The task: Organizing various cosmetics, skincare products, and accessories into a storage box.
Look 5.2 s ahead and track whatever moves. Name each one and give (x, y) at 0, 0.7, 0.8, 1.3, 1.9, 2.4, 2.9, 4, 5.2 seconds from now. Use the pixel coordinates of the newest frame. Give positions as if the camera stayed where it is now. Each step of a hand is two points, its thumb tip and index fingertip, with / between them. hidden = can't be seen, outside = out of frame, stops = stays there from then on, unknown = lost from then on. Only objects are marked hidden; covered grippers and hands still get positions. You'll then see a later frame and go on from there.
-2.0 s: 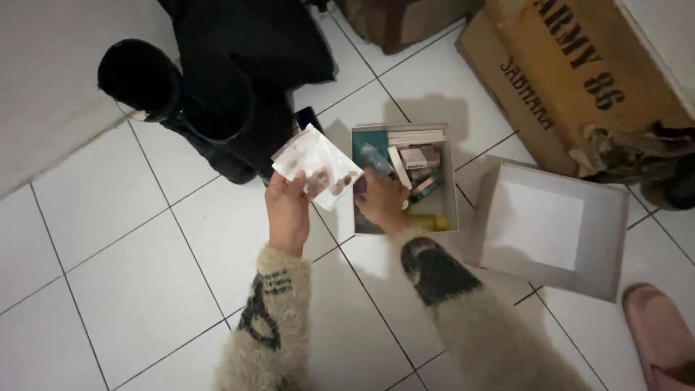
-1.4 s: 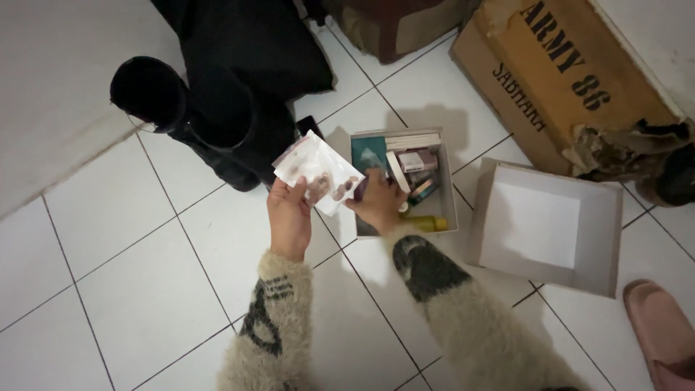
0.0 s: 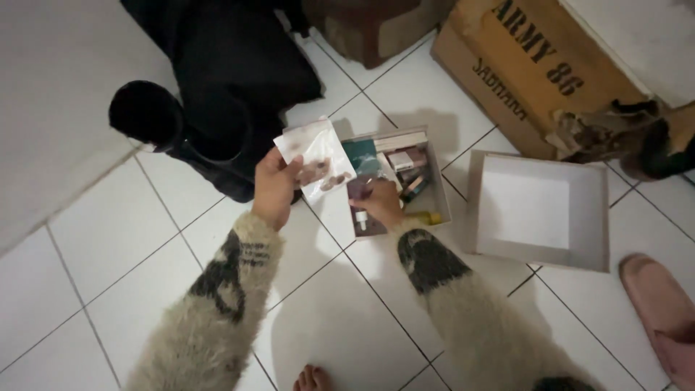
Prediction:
clear plastic bag of press-on nails: (316, 159) (364, 163) (361, 162) (367, 166) (366, 164) stops
pink contact lens carton: (407, 159) (407, 159) (407, 159) (407, 159) (419, 143) (435, 150) (444, 146) (466, 120) (472, 131)
small purple bottle with white cap: (359, 190) (420, 166) (430, 174) (429, 181) stops
open storage box of cosmetics: (395, 182) (406, 173) (406, 170) (404, 169) (407, 163) stops
left hand: (300, 158)/(303, 147) (348, 161)/(353, 160) (345, 160)/(353, 152) (350, 163)/(360, 160) (349, 163)/(358, 156) (348, 160)/(355, 150) stops
right hand: (350, 203)/(359, 196) (424, 179)/(428, 166) (430, 191)/(436, 175) (428, 194)/(448, 178) (434, 183)/(420, 160) (457, 154)/(464, 135) (467, 150)/(469, 131) (480, 124)/(473, 113) (485, 126)/(468, 121)

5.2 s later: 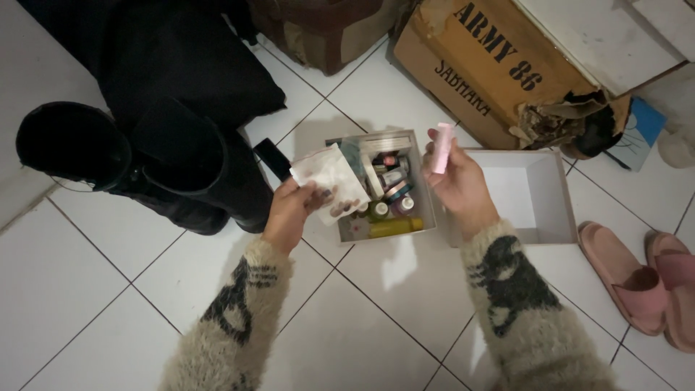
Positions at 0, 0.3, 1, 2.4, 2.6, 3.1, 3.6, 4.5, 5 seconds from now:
clear plastic bag of press-on nails: (331, 184) (330, 183) (331, 182) (330, 187) (328, 185) (323, 192) (303, 227) (303, 243) (303, 243)
pink contact lens carton: (441, 148) (471, 156) (455, 138) (422, 139) (424, 136) (428, 137) (411, 143) (355, 146) (335, 61)
left hand: (310, 182)/(319, 177) (311, 182)/(320, 178) (311, 181)/(319, 178) (311, 184)/(316, 177) (310, 183)/(316, 175) (309, 185)/(308, 180) (290, 224)/(283, 214) (333, 156)/(334, 138) (312, 92)/(294, 29)
right hand: (450, 141)/(433, 137) (462, 145)/(441, 143) (477, 141)/(440, 148) (428, 148)/(428, 148) (430, 145)/(429, 146) (433, 146)/(434, 142) (416, 151)/(421, 148) (382, 169)/(370, 138) (393, 95)/(390, 48)

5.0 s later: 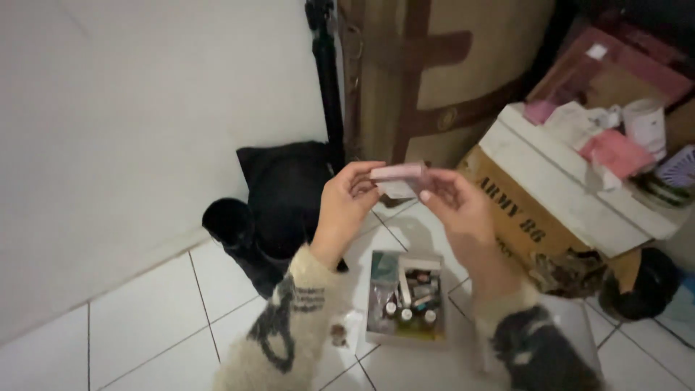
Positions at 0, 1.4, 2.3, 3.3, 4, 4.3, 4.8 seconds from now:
pink contact lens carton: (399, 179) (433, 256) (418, 196) (440, 199) (450, 206) stops
left hand: (383, 192)/(380, 164) (406, 246)/(407, 225) (433, 211)/(402, 154) (453, 224)/(440, 164) (452, 240)/(455, 173) (466, 246)/(457, 176) (463, 245)/(452, 172)
right hand: (424, 198)/(426, 176) (446, 280)/(442, 276) (439, 221)/(428, 206) (459, 211)/(454, 194) (477, 208)/(472, 176) (477, 208)/(474, 172) (476, 199)/(482, 173)

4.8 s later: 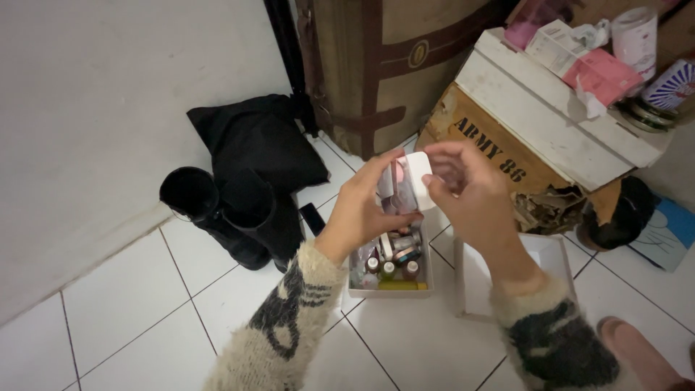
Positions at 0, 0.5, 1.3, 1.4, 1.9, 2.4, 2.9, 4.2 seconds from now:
pink contact lens carton: (403, 185) (385, 216) (372, 204) (373, 197) (368, 187) (384, 182) (392, 190) (376, 187)
pink contact lens case: (399, 174) hidden hidden hidden hidden hidden hidden (438, 141)
left hand: (419, 222)/(402, 150) (363, 213)/(367, 193) (371, 230)/(386, 171) (378, 224)/(386, 161) (377, 227)/(377, 149) (395, 223)/(391, 134) (403, 223)/(406, 152) (389, 230)/(387, 145)
right hand: (426, 176)/(430, 149) (393, 200)/(376, 204) (383, 207)/(376, 203) (391, 196)/(386, 196) (429, 171)/(415, 164) (406, 191)/(407, 168) (400, 196)/(412, 166) (465, 145)/(434, 149)

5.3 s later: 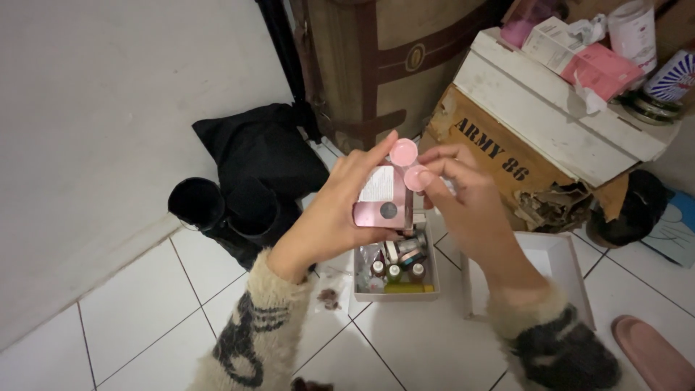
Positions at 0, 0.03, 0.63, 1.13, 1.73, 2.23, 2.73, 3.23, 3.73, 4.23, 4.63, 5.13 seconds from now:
pink contact lens carton: (381, 198) (381, 198) (383, 201) (384, 205) (385, 204) (386, 200) (366, 181) (361, 188) (384, 196) (389, 194) (369, 200) (362, 223)
pink contact lens case: (410, 165) (410, 165) (413, 168) (420, 161) (433, 161) (446, 149) (417, 168) (411, 176) (417, 176) hidden hidden hidden
contact lens blister pack: hidden hidden hidden (458, 172) (488, 178) (490, 174) (457, 181) (454, 198) (457, 192) (448, 190) (458, 163) (449, 178)
left hand: (395, 243)/(395, 135) (395, 245)/(396, 135) (397, 248)/(398, 138) (395, 247)/(401, 145) (395, 249)/(402, 141) (397, 244)/(399, 137) (386, 222)/(365, 130) (378, 233)/(369, 142) (401, 236)/(395, 163) (413, 241)/(399, 165) (372, 251)/(376, 164) (349, 276)/(370, 189)
right hand: (420, 179)/(413, 181) (419, 179)/(412, 182) (427, 177)/(415, 184) (426, 175)/(433, 158) (438, 170)/(481, 145) (449, 166)/(483, 151) (423, 187)/(434, 168) (418, 191)/(420, 174) (413, 191)/(431, 175) (421, 178)/(423, 164) (452, 168)/(472, 145) (465, 192)/(480, 151)

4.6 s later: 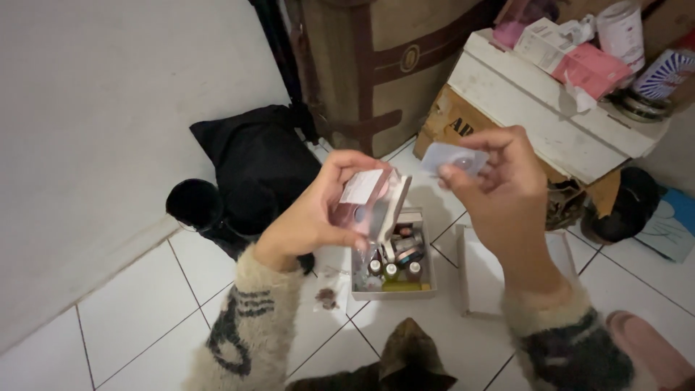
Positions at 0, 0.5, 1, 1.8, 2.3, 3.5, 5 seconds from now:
pink contact lens carton: (366, 200) (358, 223) (355, 195) (362, 184) (369, 181) (377, 182) (329, 303)
contact lens blister pack: (454, 162) (444, 177) (419, 181) (411, 183) (401, 184) hidden hidden
left hand: (368, 251)/(373, 164) (346, 276)/(366, 189) (372, 245)/(368, 158) (378, 216)/(364, 147) (383, 208)/(365, 149) (390, 212)/(388, 158) (325, 305)/(320, 306)
right hand: (448, 167)/(468, 144) (461, 191)/(475, 149) (441, 186)/(439, 157) (422, 189)/(421, 163) (406, 192)/(413, 189) (401, 194)/(400, 177) (397, 253)/(397, 244)

